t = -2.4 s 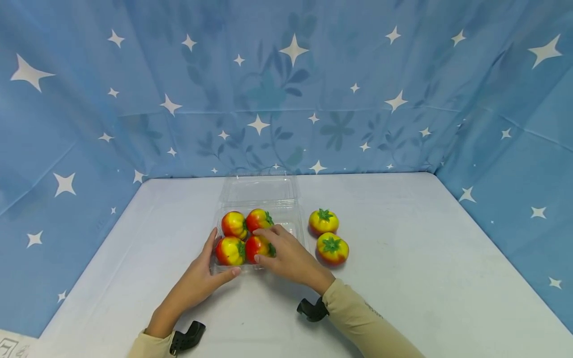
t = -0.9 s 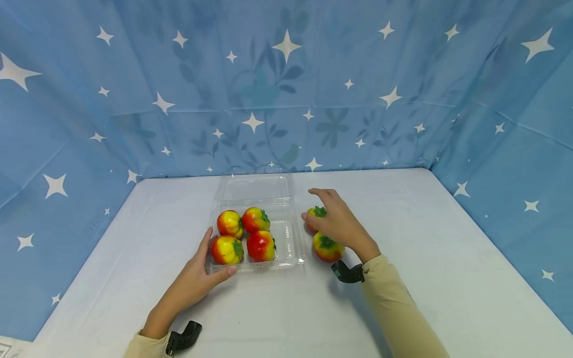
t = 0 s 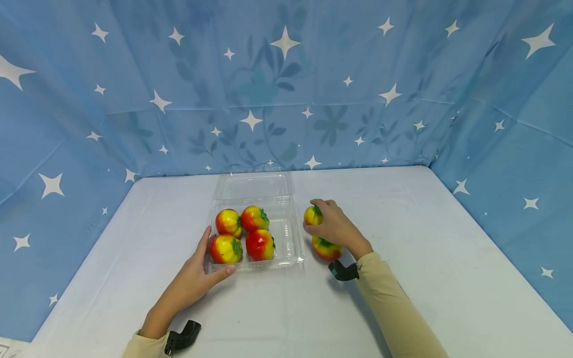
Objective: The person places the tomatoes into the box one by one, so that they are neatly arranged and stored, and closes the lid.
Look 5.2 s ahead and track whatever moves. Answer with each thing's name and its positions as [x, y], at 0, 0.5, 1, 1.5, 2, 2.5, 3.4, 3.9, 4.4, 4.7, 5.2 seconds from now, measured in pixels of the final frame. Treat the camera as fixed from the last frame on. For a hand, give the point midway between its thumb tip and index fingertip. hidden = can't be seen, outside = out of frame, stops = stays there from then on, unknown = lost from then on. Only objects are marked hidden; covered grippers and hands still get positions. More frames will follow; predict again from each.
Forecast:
red and yellow tomato: [315, 217] [317, 213] [313, 202] [297, 203] [280, 213] [280, 218] stops
right hand: [313, 215] [317, 212] [312, 199] [301, 198] [285, 210] [284, 215] [280, 219] [281, 217] [294, 212] [315, 214] [322, 240]

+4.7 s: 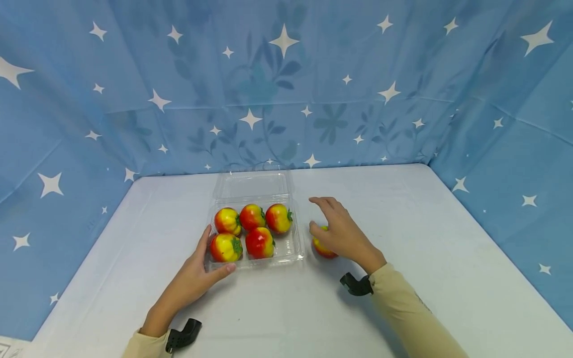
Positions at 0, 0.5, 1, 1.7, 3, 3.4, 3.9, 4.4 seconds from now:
red and yellow tomato: [325, 243] [326, 241] [324, 237] [296, 220] [283, 240] stops
right hand: [314, 213] [321, 238] [322, 238] [298, 215] [284, 242] [286, 236] [301, 193] [299, 195]

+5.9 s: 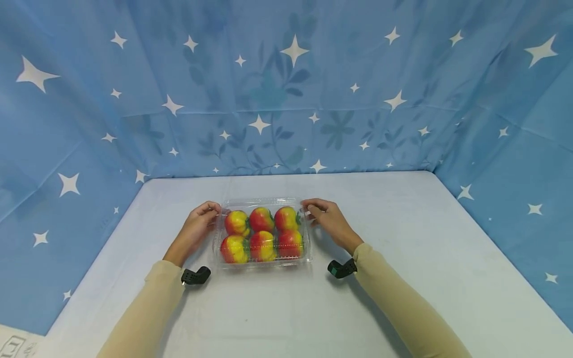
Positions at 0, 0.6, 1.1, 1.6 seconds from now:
left hand: [223, 211] [217, 242] [217, 255] [216, 255]
right hand: [309, 206] [308, 211] [309, 211] [315, 241]

